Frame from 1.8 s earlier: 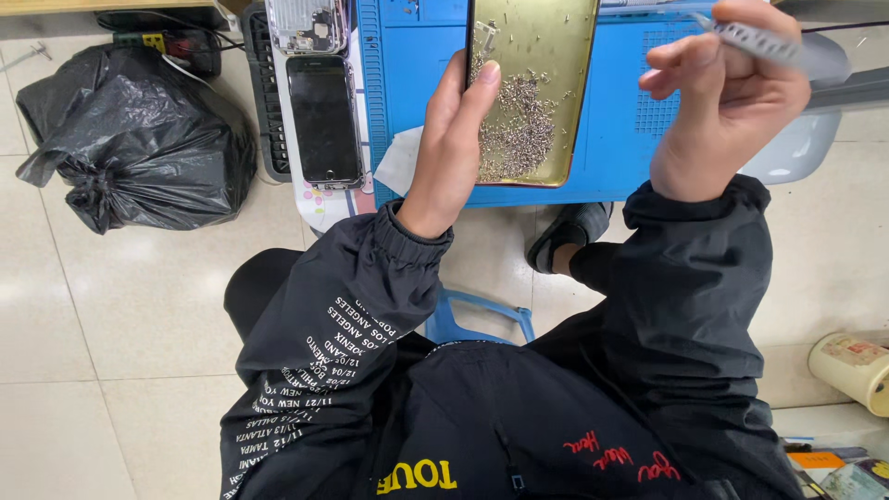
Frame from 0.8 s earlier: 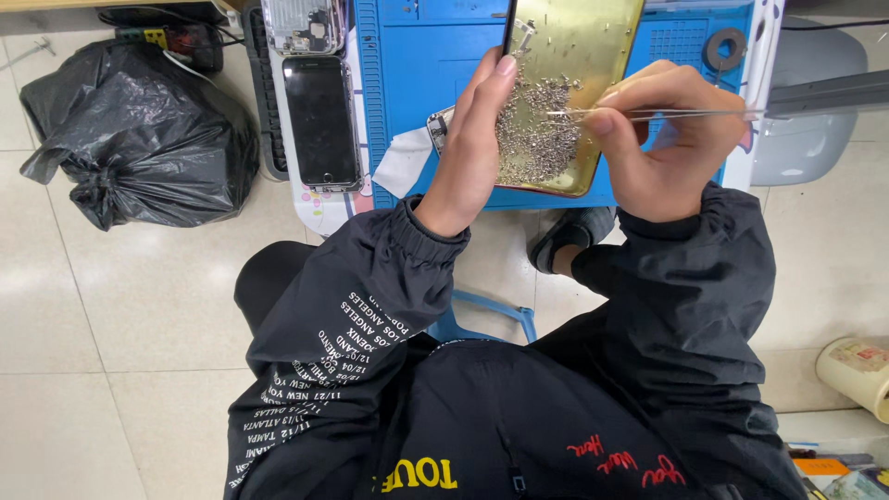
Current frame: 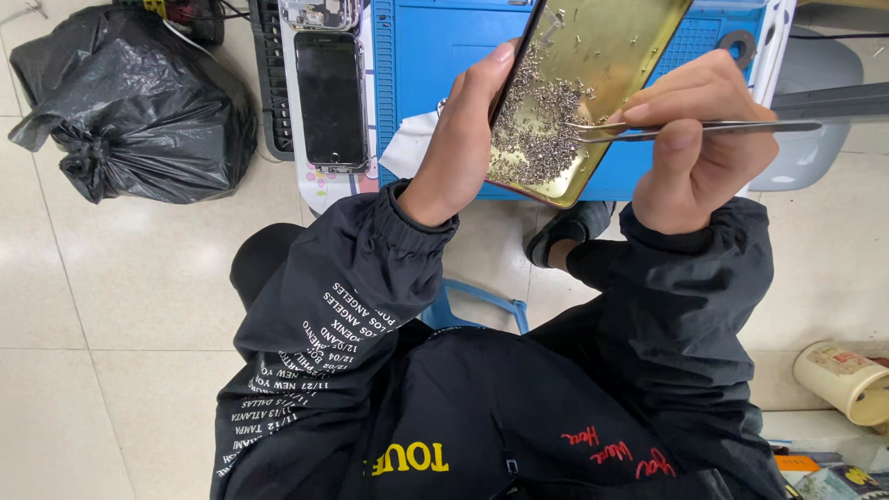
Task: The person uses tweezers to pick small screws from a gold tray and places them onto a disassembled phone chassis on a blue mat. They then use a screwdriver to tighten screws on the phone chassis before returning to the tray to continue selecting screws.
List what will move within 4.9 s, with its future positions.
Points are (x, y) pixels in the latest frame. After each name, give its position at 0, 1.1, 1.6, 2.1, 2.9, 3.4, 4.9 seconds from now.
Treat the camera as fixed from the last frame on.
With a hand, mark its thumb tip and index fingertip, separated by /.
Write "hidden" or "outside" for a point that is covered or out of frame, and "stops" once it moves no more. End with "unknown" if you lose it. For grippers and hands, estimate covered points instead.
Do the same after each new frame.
gold metal tray of screws: (583, 86) (587, 105) (584, 104) (581, 99) stops
curved metal tweezers: (694, 128) (662, 105) (636, 116) (660, 113) (634, 118) (645, 111) (702, 75)
left hand: (506, 57)/(554, 40) (524, 64)/(563, 52) (525, 62)/(553, 56) (517, 62)/(534, 48) (517, 55)/(538, 57) (517, 56)/(538, 55) (552, 71)/(575, 39)
right hand: (686, 124)/(631, 119) (632, 91)/(631, 93) (594, 108)/(590, 111) (632, 109)/(617, 107) (599, 119)/(593, 115) (607, 110)/(601, 104) (687, 63)/(653, 69)

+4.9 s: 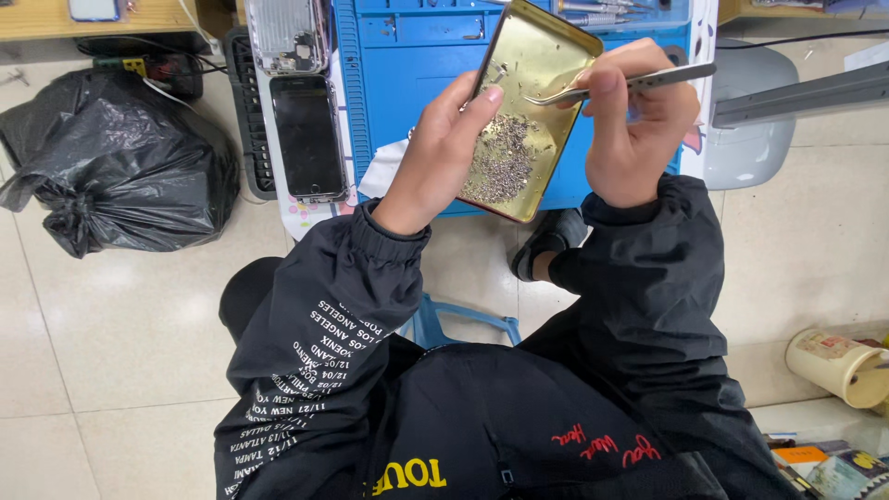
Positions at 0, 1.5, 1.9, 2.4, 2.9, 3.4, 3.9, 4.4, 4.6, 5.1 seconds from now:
gold metal tray of screws: (525, 114) (508, 84) (494, 86) (484, 90) (472, 87) (511, 147) (537, 155) stops
curved metal tweezers: (625, 85) (632, 93) (604, 86) (606, 83) (604, 85) (715, 81) (672, 114) (628, 123) (617, 125) (625, 120)
left hand: (499, 93)/(518, 66) (420, 77)/(416, 19) (453, 76)/(434, 24) (440, 69)/(417, 21) (396, 92)/(382, 48) (454, 100)/(538, 85) (485, 146)/(473, 103) (491, 160)/(480, 114) (479, 125)/(497, 105) (477, 120)/(519, 99)
right hand: (608, 76)/(586, 84) (605, 76)/(619, 68) (581, 80)/(592, 75) (581, 83)/(591, 76) (569, 103)/(588, 85) (736, 94)/(677, 49) (691, 112)/(625, 92) (638, 131)/(590, 98) (622, 127)/(574, 106) (634, 124)/(591, 96)

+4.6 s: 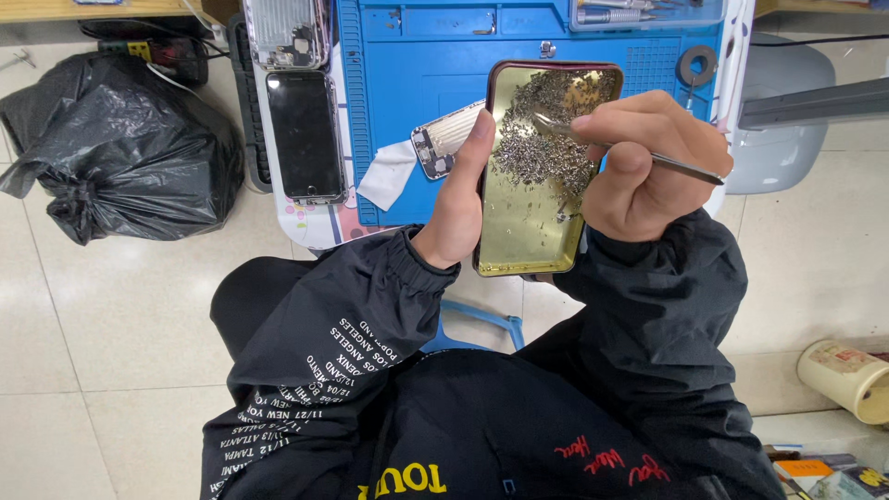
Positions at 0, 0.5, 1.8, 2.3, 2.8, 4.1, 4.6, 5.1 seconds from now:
gold metal tray of screws: (546, 165) (538, 167) (536, 168) (534, 162) (525, 161) (507, 139) (499, 135) (489, 137)
curved metal tweezers: (628, 149) (637, 146) (654, 140) (655, 137) (637, 132) (624, 146) (604, 150) (618, 143)
left hand: (481, 133)/(504, 108) (478, 130)/(527, 105) (475, 128)/(532, 107) (472, 125)/(523, 101) (469, 120)/(518, 92) (469, 161)/(445, 110) (455, 165)/(436, 124) (416, 125)/(460, 75)
right hand: (633, 155)/(583, 122) (646, 154)/(601, 115) (663, 139)/(620, 117) (651, 132)/(623, 103) (632, 118)/(602, 98) (613, 139)/(593, 117) (586, 143)/(574, 113) (616, 145)/(584, 112)

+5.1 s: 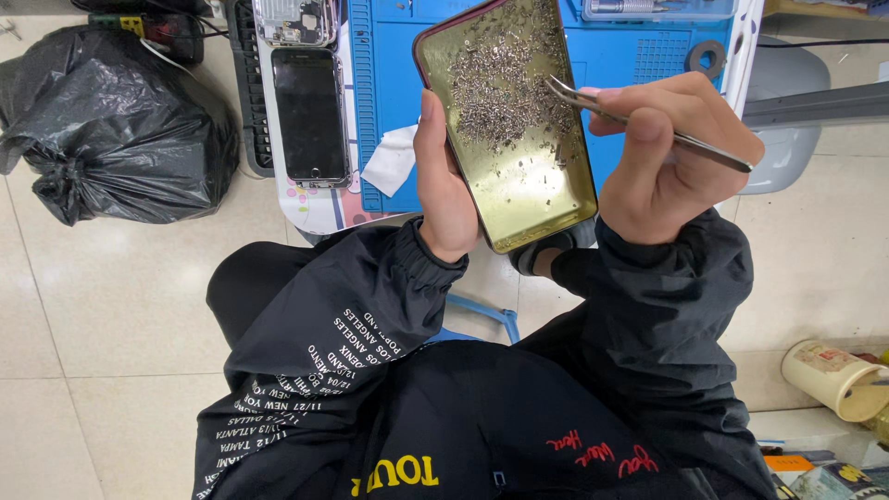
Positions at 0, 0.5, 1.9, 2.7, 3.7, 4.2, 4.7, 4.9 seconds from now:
gold metal tray of screws: (507, 121) (519, 130) (537, 136) (544, 139) (542, 142) (542, 143) (536, 136) (535, 135)
curved metal tweezers: (647, 126) (641, 153) (684, 116) (622, 143) (625, 141) (611, 164) (620, 160) (613, 165)
left hand: (433, 105)/(480, 56) (475, 152)/(473, 106) (490, 126)/(519, 128) (488, 110)/(531, 78) (487, 105)/(549, 88) (486, 106)/(553, 100) (480, 97)/(541, 79) (478, 95)/(549, 94)
right hand: (648, 128)/(611, 95) (648, 156)/(598, 131) (630, 132)/(640, 92) (565, 137)/(576, 133) (566, 132)/(574, 132) (561, 167)/(565, 158) (564, 165)/(571, 155) (556, 170)/(562, 164)

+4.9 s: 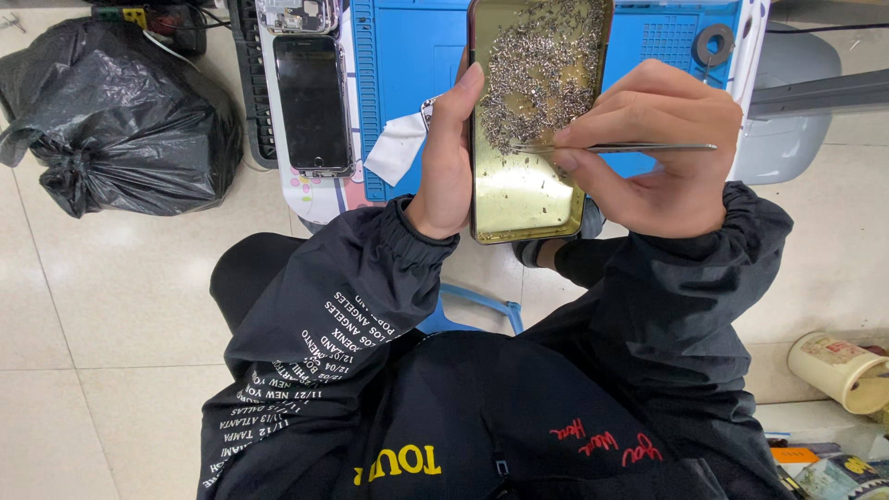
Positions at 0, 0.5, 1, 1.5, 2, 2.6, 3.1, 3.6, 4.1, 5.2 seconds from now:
gold metal tray of screws: (536, 118) (534, 114) (533, 115) (531, 116) (532, 116) (537, 121) (544, 129) (551, 130) (547, 122) (533, 118)
curved metal tweezers: (614, 147) (625, 137) (624, 144) (618, 143) (621, 140) (664, 87) (676, 49) (673, 52) (715, 45) (629, 91)
left hand: (478, 78)/(549, 76) (473, 81)/(528, 56) (473, 80)/(530, 63) (474, 82)/(537, 69) (474, 82)/(535, 63) (480, 77)/(470, 37) (545, 94)/(551, 42) (551, 91)/(565, 78) (544, 87)/(551, 82) (520, 88)/(511, 30)
right hand: (557, 153)/(563, 147) (568, 145)/(573, 135) (564, 153)/(567, 147) (560, 150)/(566, 144) (560, 143)/(567, 142) (627, 86)/(615, 97) (636, 33)/(621, 55) (634, 40)/(620, 66) (680, 31)/(661, 54) (583, 80)/(584, 82)

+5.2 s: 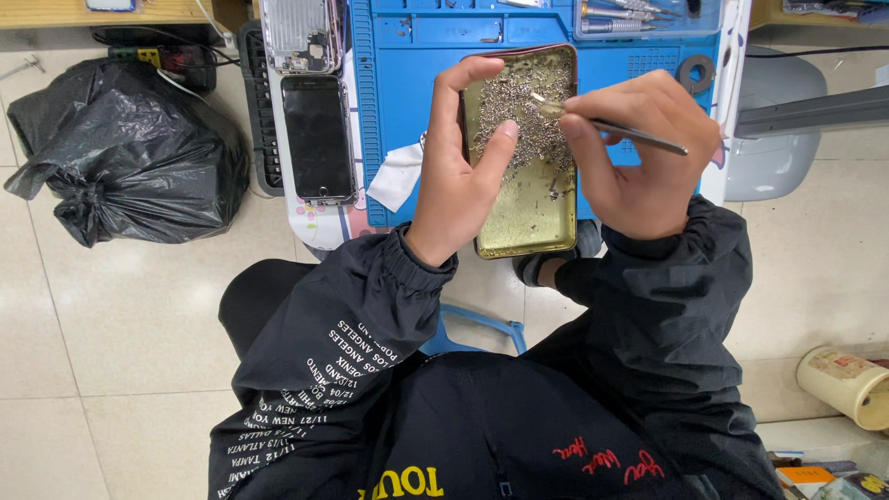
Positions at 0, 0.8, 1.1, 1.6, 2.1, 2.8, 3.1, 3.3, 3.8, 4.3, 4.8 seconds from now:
gold metal tray of screws: (522, 151) (527, 159) (527, 164) (524, 170) (524, 169) (520, 165) (521, 163) (525, 167) (530, 171) (528, 168) (536, 147)
curved metal tweezers: (610, 126) (618, 128) (604, 133) (619, 144) (621, 139) (610, 153) (613, 146) (634, 145) (661, 135) (650, 126) (625, 110)
left hand: (509, 124)/(499, 74) (499, 114)/(516, 85) (497, 124)/(516, 89) (490, 120)/(525, 91) (492, 121)/(525, 92) (494, 126)/(509, 93) (500, 123)/(512, 92) (512, 129)/(517, 99) (496, 124)/(521, 88) (485, 114)/(522, 82) (478, 89)/(524, 48)
right hand: (567, 117)/(568, 118) (579, 121)/(576, 117) (567, 134)/(563, 121) (572, 134)/(572, 141) (578, 135)/(578, 127) (564, 145)/(567, 147) (570, 145)/(573, 132) (586, 138)/(591, 127) (610, 138)/(639, 118) (610, 131)/(612, 113) (593, 110)/(605, 91)

